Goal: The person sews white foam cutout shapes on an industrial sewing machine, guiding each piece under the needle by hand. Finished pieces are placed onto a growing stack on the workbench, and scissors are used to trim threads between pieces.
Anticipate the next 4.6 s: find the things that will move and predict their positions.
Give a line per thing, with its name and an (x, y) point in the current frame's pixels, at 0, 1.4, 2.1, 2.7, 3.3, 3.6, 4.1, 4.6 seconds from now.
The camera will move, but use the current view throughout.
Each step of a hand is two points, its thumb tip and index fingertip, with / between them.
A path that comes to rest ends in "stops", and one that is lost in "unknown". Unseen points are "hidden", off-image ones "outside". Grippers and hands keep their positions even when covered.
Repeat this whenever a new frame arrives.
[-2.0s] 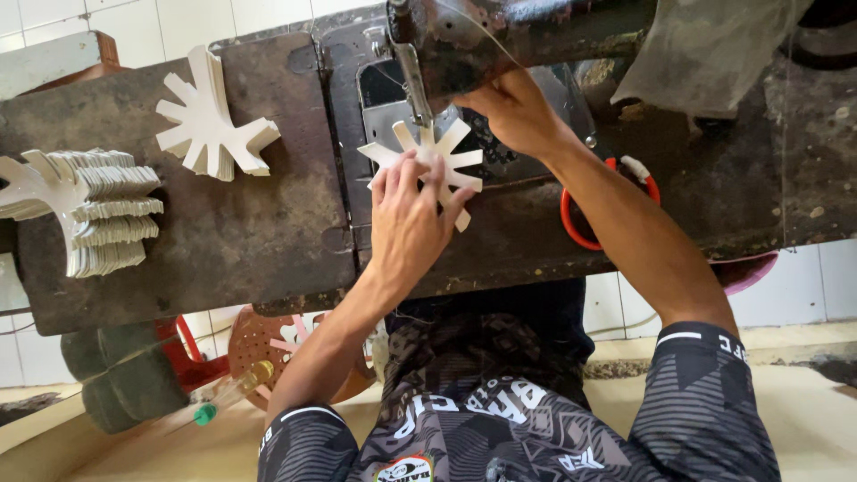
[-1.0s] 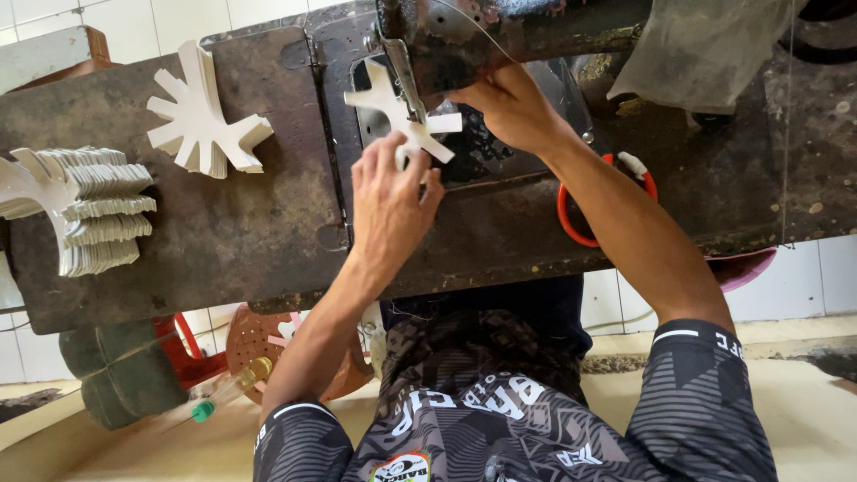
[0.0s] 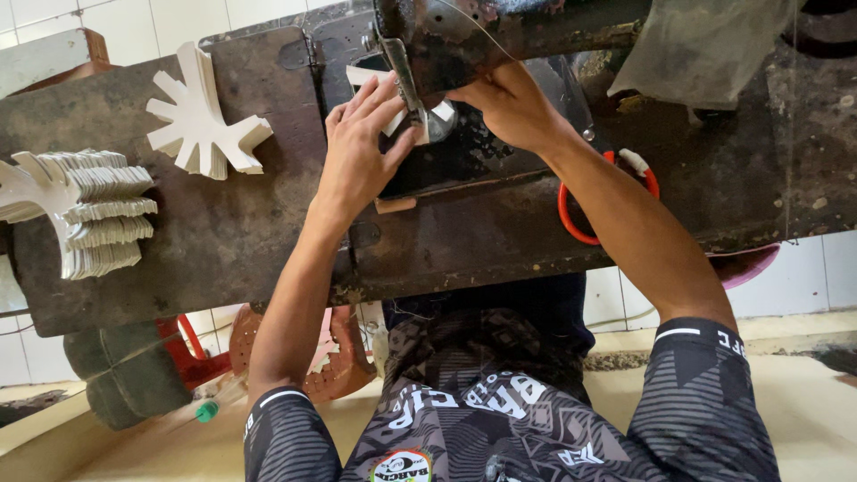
white foam fan-shaped cutout: (395, 104) (424, 153) (414, 141) (394, 108) (404, 93) (410, 118) (408, 117) (393, 104)
left hand: (414, 133)/(409, 95) (451, 186)/(459, 157) (479, 182)/(453, 150) (407, 162)/(392, 121) (409, 139)/(400, 99) (424, 136)/(407, 93) (421, 136)/(413, 88) (414, 132)/(405, 102)

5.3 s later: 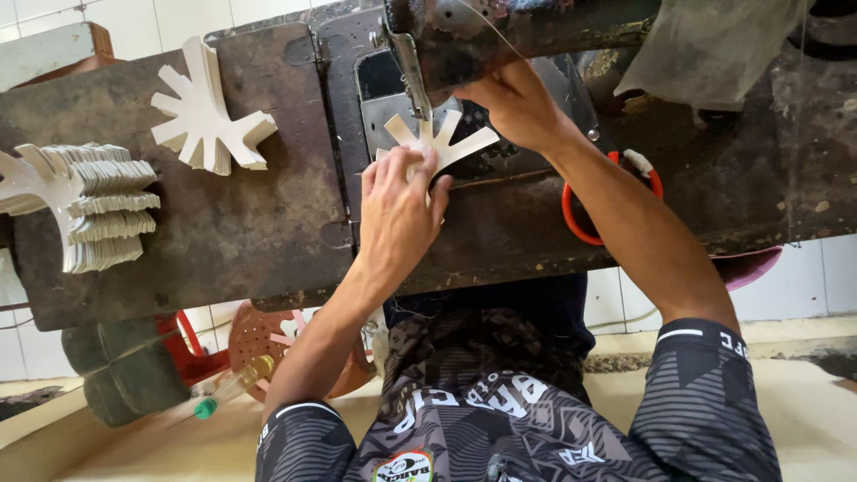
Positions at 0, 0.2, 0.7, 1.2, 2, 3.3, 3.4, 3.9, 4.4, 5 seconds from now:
white foam fan-shaped cutout: (428, 149) (429, 146) (430, 133) (415, 124) (401, 95) (365, 89) (374, 119) (422, 148) (425, 141) (419, 121)
left hand: (449, 182)/(433, 152) (433, 183)/(430, 154) (432, 177)/(431, 145) (394, 150)/(401, 129) (435, 136)/(408, 91) (428, 154)/(397, 107) (442, 177)/(397, 125) (461, 179)/(433, 149) (439, 172)/(430, 152) (421, 164)/(419, 136)
right hand: (459, 83)/(449, 82) (457, 84)/(449, 80) (454, 82)/(443, 66) (456, 81)/(442, 80) (457, 88)/(442, 61) (458, 82)/(446, 71) stops

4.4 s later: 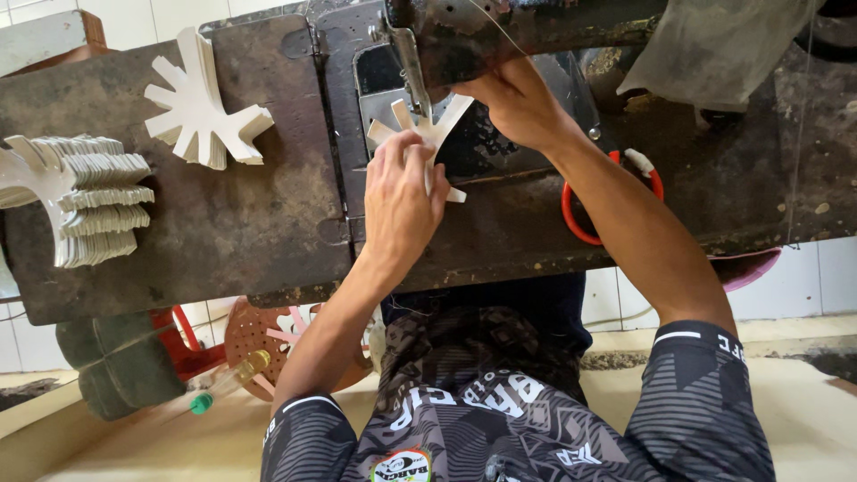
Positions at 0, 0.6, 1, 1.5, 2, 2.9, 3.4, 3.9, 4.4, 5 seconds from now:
white foam fan-shaped cutout: (424, 138) (418, 117) (404, 104) (391, 87) (396, 78) (379, 21) stops
white foam fan-shaped cutout: (197, 108) (197, 108) (197, 108) (197, 108) (197, 108) (197, 108) (194, 121) (242, 173) (435, 194) (438, 188)
left hand: (438, 169)/(429, 149) (419, 161)/(418, 132) (386, 130)/(383, 112) (432, 130)/(399, 96) (424, 138)/(411, 95) (412, 123)/(419, 77) (157, 63)/(143, 69) (187, 130)/(165, 128) (423, 160)/(420, 142) (422, 150)/(417, 131)

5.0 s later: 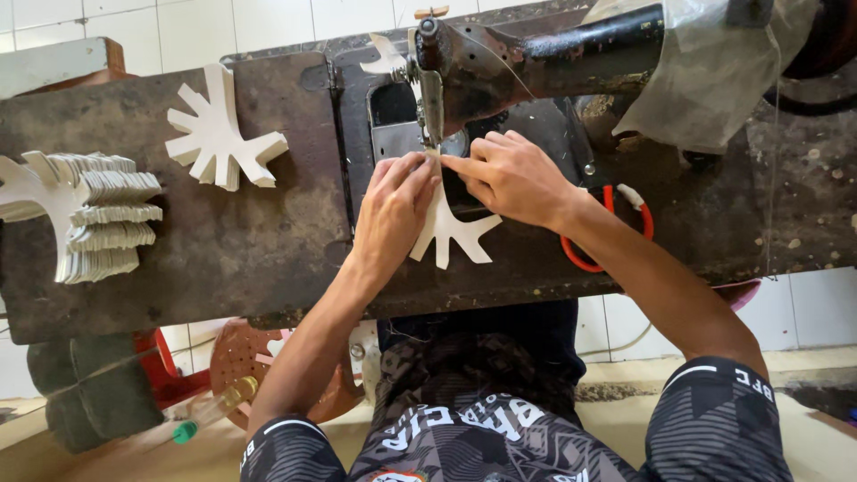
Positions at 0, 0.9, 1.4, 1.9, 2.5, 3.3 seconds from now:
white foam fan-shaped cutout: (390, 59) (390, 59) (417, 14) (284, 40) outside outside
white foam fan-shaped cutout: (445, 214) (440, 194) stops
red-handled scissors: (603, 208) (603, 208) (521, 173) (532, 208) (417, 284) (417, 284)
left hand: (435, 178)/(431, 161) (417, 142)/(412, 124) (432, 79)/(428, 96) (266, 115)/(257, 97) outside (32, 278)/outside
right hand: (465, 180)/(444, 161) (597, 234)/(617, 182) (505, 202)/(533, 156) (523, 219)/(535, 177) (170, 315)/(141, 273) (23, 223)/outside

